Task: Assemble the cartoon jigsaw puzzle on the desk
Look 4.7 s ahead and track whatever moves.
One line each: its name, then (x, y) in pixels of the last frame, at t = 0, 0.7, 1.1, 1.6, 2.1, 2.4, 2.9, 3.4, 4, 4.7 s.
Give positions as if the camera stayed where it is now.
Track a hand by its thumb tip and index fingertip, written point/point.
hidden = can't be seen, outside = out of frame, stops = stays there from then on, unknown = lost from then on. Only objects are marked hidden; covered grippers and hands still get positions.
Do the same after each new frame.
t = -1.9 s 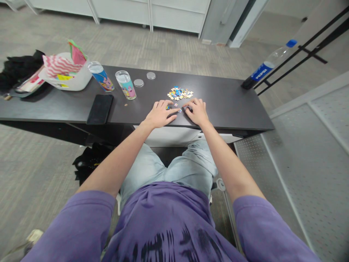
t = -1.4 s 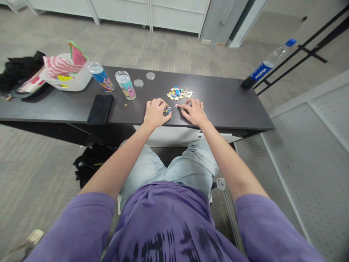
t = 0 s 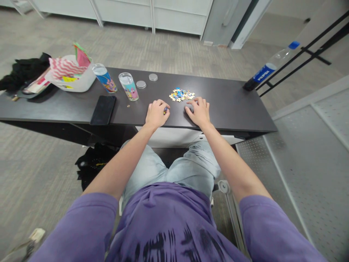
pale yellow puzzle piece: hidden hidden hidden hidden (183, 103) (179, 109) (178, 109) hidden hidden hidden
left hand: (167, 110)/(169, 111) (168, 111)/(169, 107) (172, 113)/(175, 106) (168, 110)/(169, 110) (168, 111)/(168, 109) (167, 111)/(169, 108) (169, 112)/(169, 106) (170, 112)/(173, 111) (169, 112)/(170, 106) (169, 111)/(170, 109)
right hand: (187, 108)/(186, 103) (181, 101)/(179, 101) (186, 104)/(182, 101) (185, 104)/(184, 102) (184, 104)/(182, 102) (182, 103)/(180, 104) (179, 109)/(178, 105) (180, 106)/(178, 104) (178, 109)/(176, 109) (184, 104)/(183, 104)

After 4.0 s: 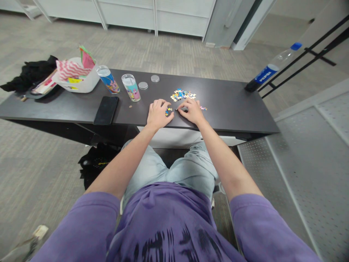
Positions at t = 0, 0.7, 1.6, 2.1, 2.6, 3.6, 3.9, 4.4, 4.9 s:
light blue puzzle piece: hidden hidden hidden hidden hidden hidden (182, 97) (191, 105) (202, 105)
right hand: (179, 110)/(177, 110) (185, 105)/(184, 104) (180, 107)/(176, 101) (178, 108)/(175, 104) (182, 107)/(180, 107) (185, 102)/(182, 98) (182, 97)/(179, 99) (193, 107)/(191, 102) (200, 107)/(199, 104)

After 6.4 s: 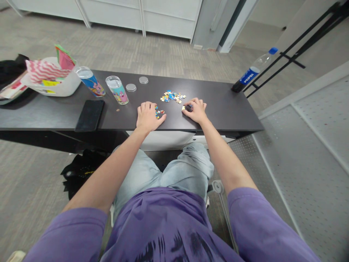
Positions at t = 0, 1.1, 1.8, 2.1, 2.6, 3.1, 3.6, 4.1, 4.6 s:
yellow patterned puzzle piece: (183, 108) (183, 110) (165, 112) hidden hidden hidden hidden hidden hidden
yellow and white puzzle piece: hidden hidden hidden (180, 102) (184, 110) (165, 112) hidden hidden hidden
pale pink puzzle piece: hidden hidden hidden hidden hidden hidden (163, 100) (170, 115) (176, 113)
left hand: (163, 115)/(156, 107) (163, 115)/(157, 107) (164, 117)/(159, 106) (166, 117)/(168, 112) (163, 115)/(162, 113) (163, 117)/(159, 107) (159, 112)/(158, 104) (155, 111)/(157, 104) (157, 110)/(155, 105)
right hand: (183, 111)/(183, 107) (185, 107)/(182, 104) (172, 115)/(164, 113) (184, 110)/(180, 106) (185, 112)/(183, 109) (170, 115)/(166, 113) (166, 107)/(162, 99) (171, 117)/(168, 113) (176, 113)/(176, 114)

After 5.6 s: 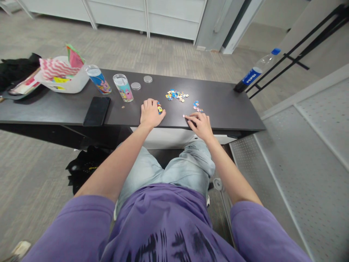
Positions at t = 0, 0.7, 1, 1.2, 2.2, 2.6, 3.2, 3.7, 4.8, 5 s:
white and yellow puzzle piece: hidden hidden (181, 100) (180, 103) (173, 110) (174, 110) (171, 110) (172, 111) (174, 115) (180, 114)
right hand: (188, 121)/(183, 118) (183, 102)/(182, 101) (183, 102)/(183, 102) (180, 105)/(179, 106) (178, 112)/(174, 112) (177, 112)/(173, 112) (176, 114)/(171, 112) (177, 115)/(172, 114) (176, 121)/(171, 118) (180, 120)/(177, 117)

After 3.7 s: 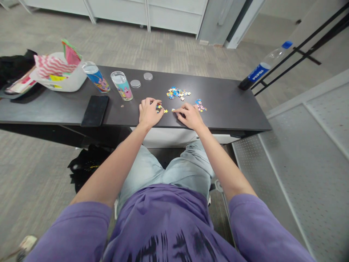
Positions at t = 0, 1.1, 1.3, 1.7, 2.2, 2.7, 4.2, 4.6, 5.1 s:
white and yellow puzzle piece: (173, 110) (175, 114) (182, 113) (199, 110) hidden hidden hidden hidden hidden
orange and cream puzzle piece: hidden hidden hidden hidden (182, 101) (176, 107) (181, 103) hidden hidden
left hand: (161, 109)/(161, 103) (159, 114)/(158, 103) (163, 115)/(159, 103) (165, 114)/(160, 103) (166, 113)/(160, 102) (159, 110)/(156, 99) (156, 107)/(155, 102) stops
right hand: (178, 114)/(173, 113) (177, 120)/(172, 117) (182, 120)/(178, 116) (194, 118)/(193, 112) (183, 102)/(182, 102) (178, 107)/(175, 108) (185, 107)/(181, 104) (173, 109)/(168, 103) (172, 97)/(171, 97)

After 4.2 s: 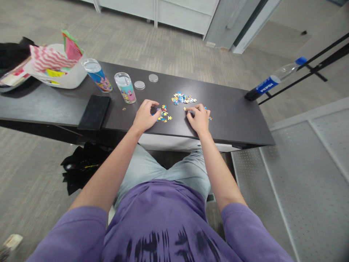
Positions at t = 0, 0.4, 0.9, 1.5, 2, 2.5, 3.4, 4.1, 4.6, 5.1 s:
blue and pink puzzle piece: hidden hidden (175, 102) (177, 113) (198, 112) hidden hidden hidden hidden hidden
bright blue puzzle piece: hidden hidden hidden hidden hidden (175, 102) (173, 112) (166, 111) hidden hidden
left hand: (159, 111)/(159, 106) (160, 113)/(160, 108) (161, 114)/(161, 107) (161, 114)/(161, 108) (161, 114)/(160, 107) (162, 115)/(161, 108) (159, 113)/(161, 108) (162, 114)/(168, 110) (162, 113)/(165, 110) (162, 114)/(164, 109)
right hand: (189, 113)/(185, 110) (177, 114)/(172, 107) (176, 102)/(175, 101) (178, 118)/(175, 111) (192, 119)/(194, 113) (174, 104)/(175, 102) (178, 112)/(173, 113) (177, 110)/(174, 104) (180, 110)/(176, 106) (190, 114)/(197, 107)

